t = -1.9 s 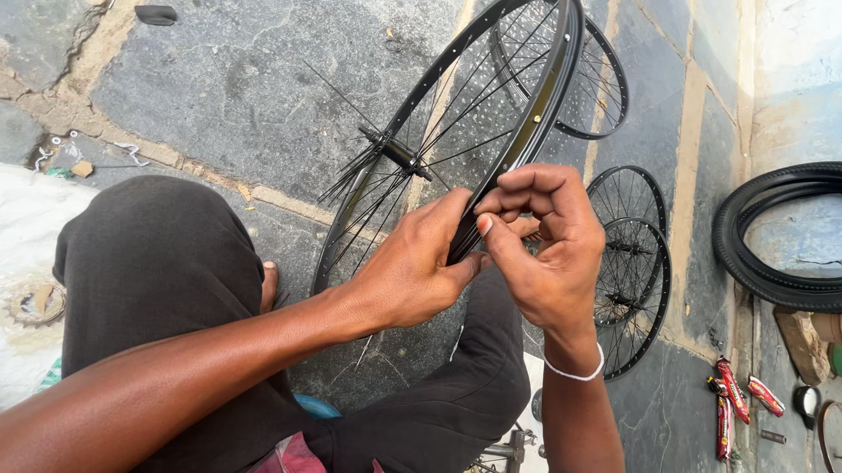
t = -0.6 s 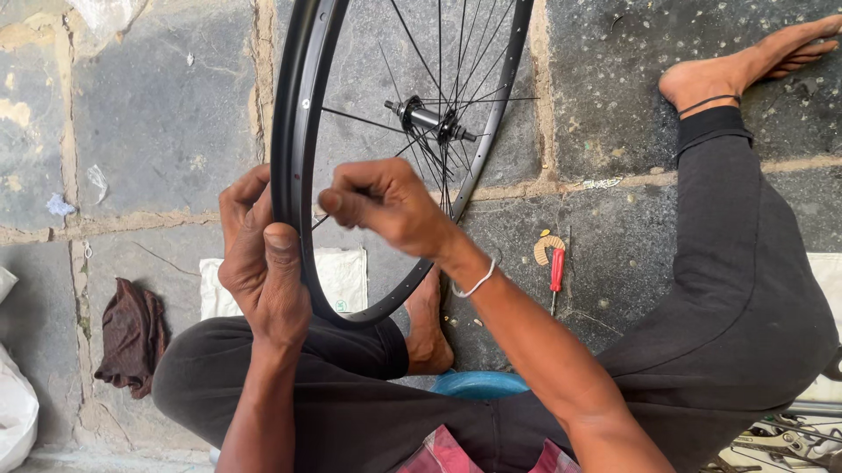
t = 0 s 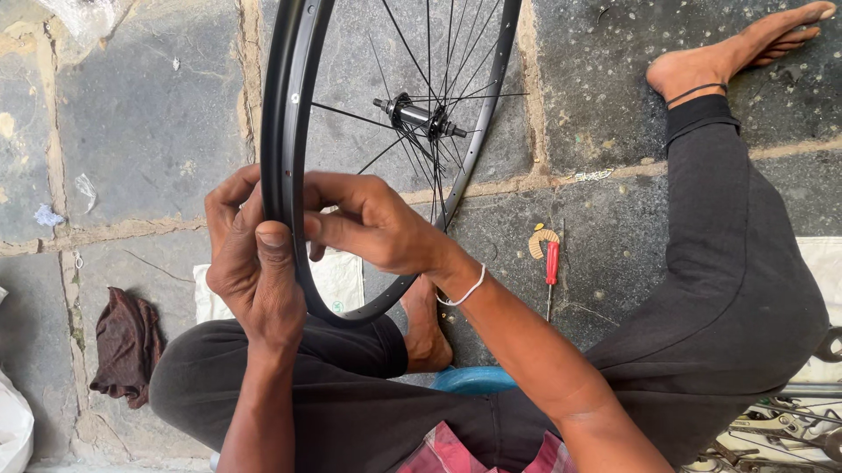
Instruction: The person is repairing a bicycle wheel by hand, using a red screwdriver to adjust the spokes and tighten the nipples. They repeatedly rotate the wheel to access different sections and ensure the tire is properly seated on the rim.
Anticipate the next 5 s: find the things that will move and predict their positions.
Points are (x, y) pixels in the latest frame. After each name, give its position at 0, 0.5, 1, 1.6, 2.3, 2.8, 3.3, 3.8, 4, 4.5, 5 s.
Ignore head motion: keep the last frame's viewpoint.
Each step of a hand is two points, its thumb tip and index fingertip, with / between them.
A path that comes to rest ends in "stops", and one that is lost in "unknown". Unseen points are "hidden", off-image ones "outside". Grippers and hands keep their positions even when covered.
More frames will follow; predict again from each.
black spoked bicycle wheel: (418, 117) (413, 125) (400, 130) (412, 120) (409, 106) (419, 132) (420, 133) (424, 139) (424, 152) (397, 114) (396, 97)
left hand: (278, 234)/(282, 183) (278, 222)/(278, 174) (327, 226)/(329, 193) (404, 262)/(355, 204) (394, 258)/(349, 197) (416, 268)/(351, 185) (407, 257)/(340, 174) (390, 255)/(344, 191) (405, 278)/(389, 202) (399, 240)/(361, 216) (434, 261)/(400, 229)
right hand: (317, 235)/(287, 212) (334, 194)/(315, 160) (416, 236)/(420, 220) (357, 177)/(360, 179) (434, 178)/(435, 165) (429, 156)/(446, 158) (435, 160)/(445, 162) (453, 227)/(465, 194) (417, 221)/(404, 199) (556, 183)/(562, 171) (548, 179)/(557, 186)

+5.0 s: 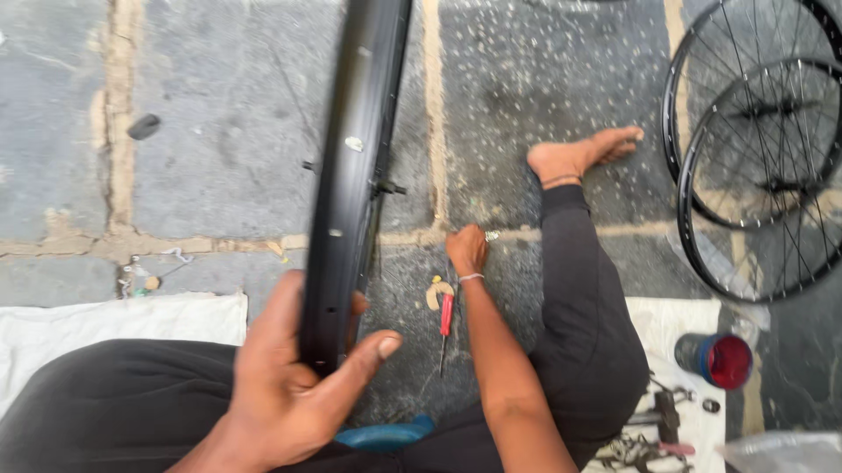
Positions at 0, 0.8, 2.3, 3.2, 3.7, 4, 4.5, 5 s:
black spoked bicycle wheel: (353, 177) (258, 218) (396, 221) (426, 226) (407, 227) (366, 233) (280, 258) (261, 251)
red-handled screwdriver: (446, 326) hidden hidden hidden hidden (487, 298) outside outside
small silver spoke nipple: hidden (360, 277) hidden hidden hidden hidden hidden (403, 336)
left hand: (383, 343)/(349, 310) (378, 337)/(344, 287) (270, 327)/(282, 267) (276, 335)/(284, 281) (317, 295)/(353, 285) (375, 291)/(389, 297) (428, 361)/(410, 332) (418, 351)/(406, 298)
right hand: (452, 232)/(459, 239) (376, 277)/(367, 237) (308, 290)/(273, 297) (300, 336)/(274, 313) (457, 298)/(482, 285) (511, 254)/(508, 239) unknown

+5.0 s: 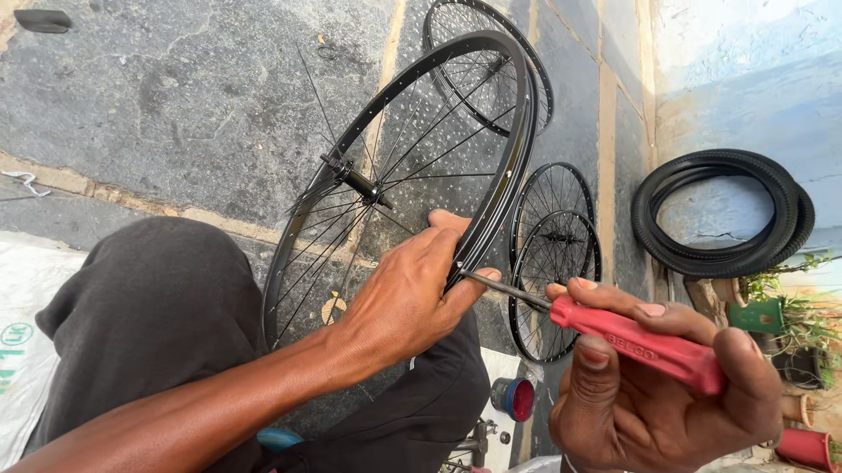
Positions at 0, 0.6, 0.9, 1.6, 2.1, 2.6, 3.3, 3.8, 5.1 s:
black spoked bicycle wheel: (358, 183) (353, 185) (353, 188) (352, 187) (352, 186) (357, 187) (373, 180) (317, 179) (416, 173)
red-handled screwdriver: (599, 327) (596, 329) (563, 345) (568, 332) (579, 326) (579, 329) (328, 351) (308, 350) (308, 350)
left hand: (485, 278)/(465, 250) (490, 278)/(473, 235) (493, 278)/(473, 233) (483, 282)/(468, 253) (484, 281)/(472, 236) (482, 284)/(460, 257) (247, 157)/(227, 184) (63, 199)/(72, 216) (313, 169)/(292, 158)
right hand: (592, 339)/(713, 348) (634, 354)/(667, 318) (567, 345)/(694, 312) (559, 345)/(687, 278) (570, 343)/(708, 274) (584, 349)/(721, 285) (291, 343)/(291, 331) (350, 213)/(356, 209) (405, 221)/(400, 208)

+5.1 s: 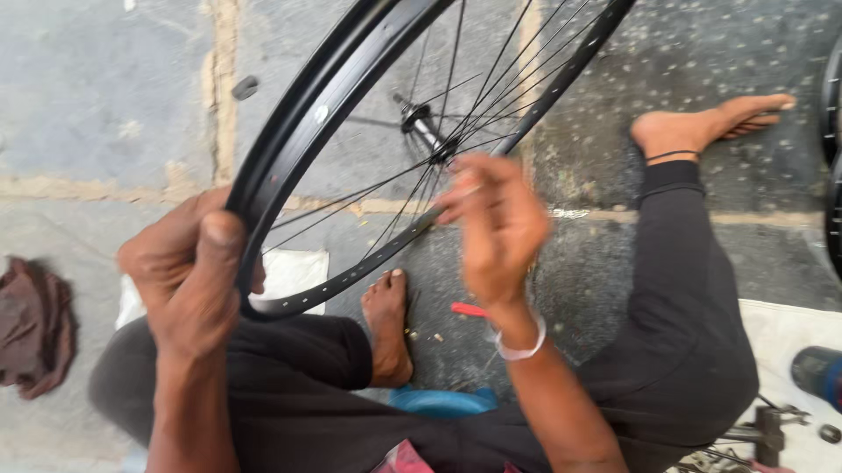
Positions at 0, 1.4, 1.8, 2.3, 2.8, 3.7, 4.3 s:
black spoked bicycle wheel: (426, 131) (454, 184) (442, 135) (411, 161) (371, 176) (311, 201) (302, 210)
left hand: (215, 221)/(252, 192) (360, 334)/(307, 204) (386, 246)/(357, 204) (427, 309)/(399, 270) (458, 307)/(430, 237) (452, 317)/(420, 260) (441, 334)/(420, 269)
right hand: (470, 188)/(466, 169) (416, 205)/(397, 198) (559, 243)/(557, 244) (516, 207)/(522, 205) (507, 205)/(509, 196) (417, 272)/(393, 205) (419, 284)/(408, 205)

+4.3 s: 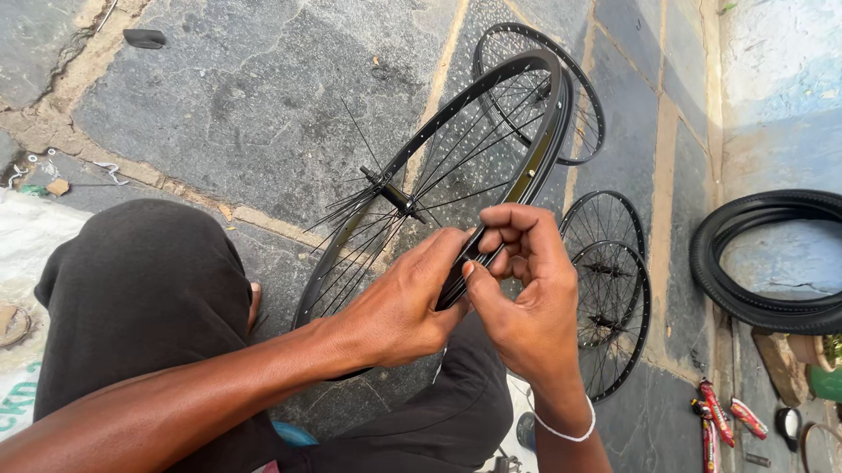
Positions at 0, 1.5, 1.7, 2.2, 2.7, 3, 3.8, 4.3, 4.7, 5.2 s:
black spoked bicycle wheel: (393, 196) (490, 233) (495, 234) (489, 236) (496, 233) (485, 235) (400, 203) (381, 195) (376, 197) (374, 198)
red-handled screwdriver: (397, 356) (397, 356) (397, 356) (397, 356) (397, 356) (397, 356) (632, 364) (598, 362) (583, 355) (560, 358)
left hand: (471, 305)/(474, 259) (422, 260)/(411, 222) (419, 261)/(412, 222) (420, 262)/(412, 225) (443, 244)/(423, 239) (453, 234)/(432, 252) (525, 287)/(523, 243) (518, 284)/(500, 243) (515, 284)/(497, 250) (513, 281)/(491, 246)
right hand: (472, 268)/(493, 218) (407, 263)/(386, 239) (411, 263)/(397, 246) (407, 257)/(392, 233) (420, 269)/(421, 259) (352, 357)/(363, 341) (630, 356)/(805, 407) (599, 365)/(717, 387) (592, 368)/(705, 375) (592, 393)/(699, 361)

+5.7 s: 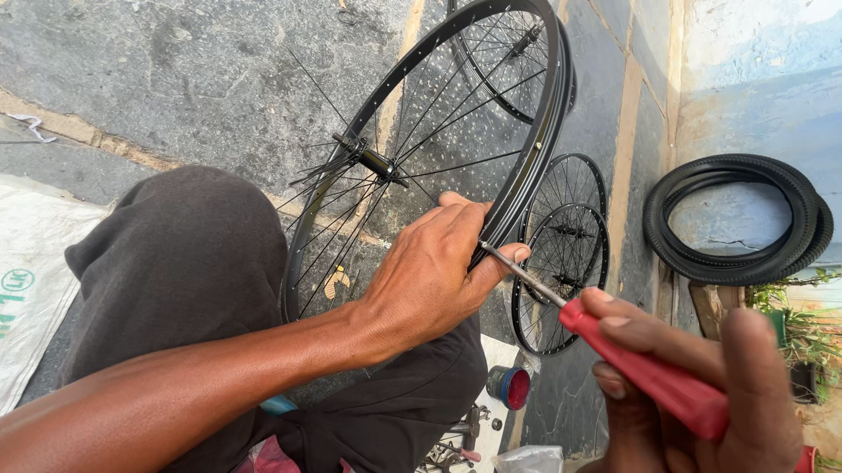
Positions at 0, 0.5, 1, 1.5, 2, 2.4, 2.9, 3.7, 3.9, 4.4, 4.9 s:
black spoked bicycle wheel: (372, 159) (371, 157) (372, 153) (384, 153) (438, 177) (478, 179) (466, 176) (398, 161) (388, 156) (397, 167) (405, 170)
red-handled screwdriver: (605, 339) (613, 331) (611, 331) (619, 342) (426, 327) (381, 323) (381, 323) (381, 323) hidden hidden hidden
left hand: (522, 255)/(494, 218) (518, 254)/(490, 222) (520, 251)/(489, 226) (525, 253)/(488, 237) (394, 326)/(349, 239) (416, 259)/(412, 230) (400, 282)/(396, 261) (338, 150)/(307, 124) (300, 148)/(282, 139) (341, 153)/(321, 144) (330, 157)/(315, 142)
right hand: (614, 356)/(748, 309) (612, 363)/(759, 330) (599, 357)/(775, 326) (624, 356)/(777, 326) (409, 263)/(431, 244) (343, 267)/(354, 263) (387, 224)/(397, 220) (528, 82)/(502, 116) (521, 81)/(496, 122) (530, 100)/(495, 125) (530, 91)/(504, 87)

